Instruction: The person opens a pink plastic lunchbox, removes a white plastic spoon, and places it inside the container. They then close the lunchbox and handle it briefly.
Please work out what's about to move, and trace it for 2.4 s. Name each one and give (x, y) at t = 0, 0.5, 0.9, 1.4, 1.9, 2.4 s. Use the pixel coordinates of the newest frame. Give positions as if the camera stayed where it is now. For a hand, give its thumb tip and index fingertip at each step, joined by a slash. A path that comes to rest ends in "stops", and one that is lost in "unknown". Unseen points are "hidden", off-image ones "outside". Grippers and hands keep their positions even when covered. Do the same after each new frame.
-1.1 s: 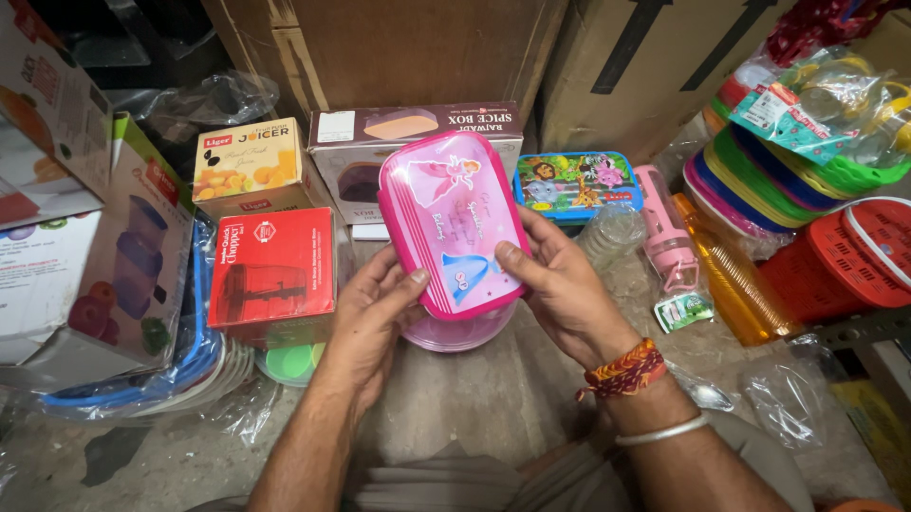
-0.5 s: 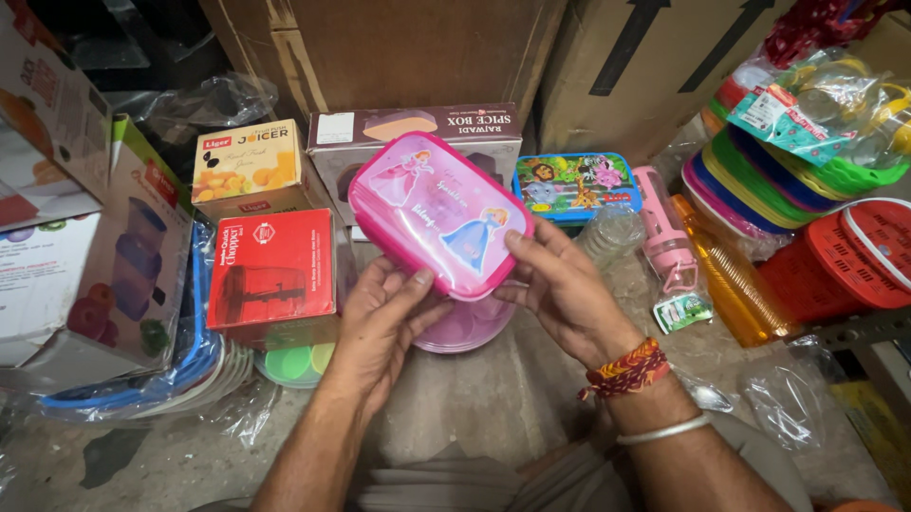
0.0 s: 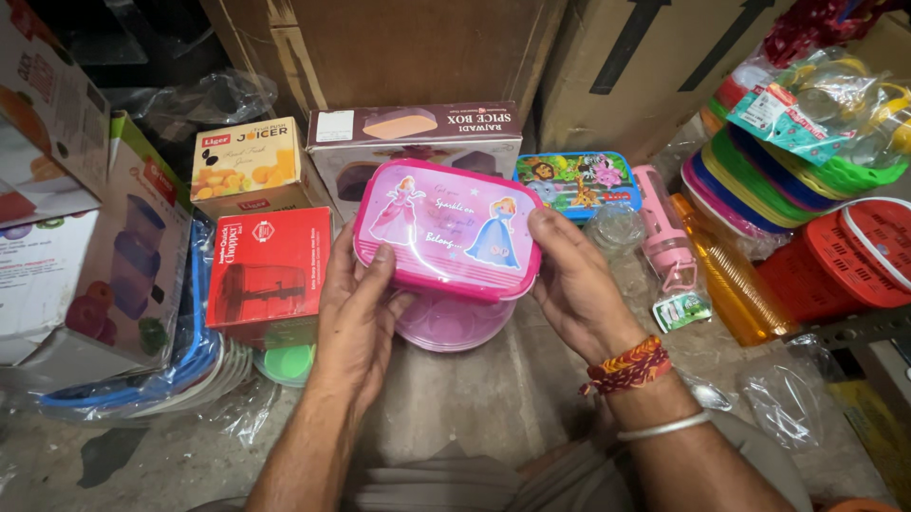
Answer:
pink princess lunchbox: (447, 230) (454, 234) (469, 234) (452, 255) stops
left hand: (385, 251)/(367, 214) (394, 258)/(380, 237) (402, 272)/(404, 271) (410, 288)/(398, 288) (422, 291)/(380, 282) (417, 278)/(411, 273)
right hand: (541, 218)/(520, 209) (528, 230)/(521, 219) (530, 231)/(530, 217) (508, 249)/(509, 246) (517, 241)/(521, 239) (541, 190)/(530, 196)

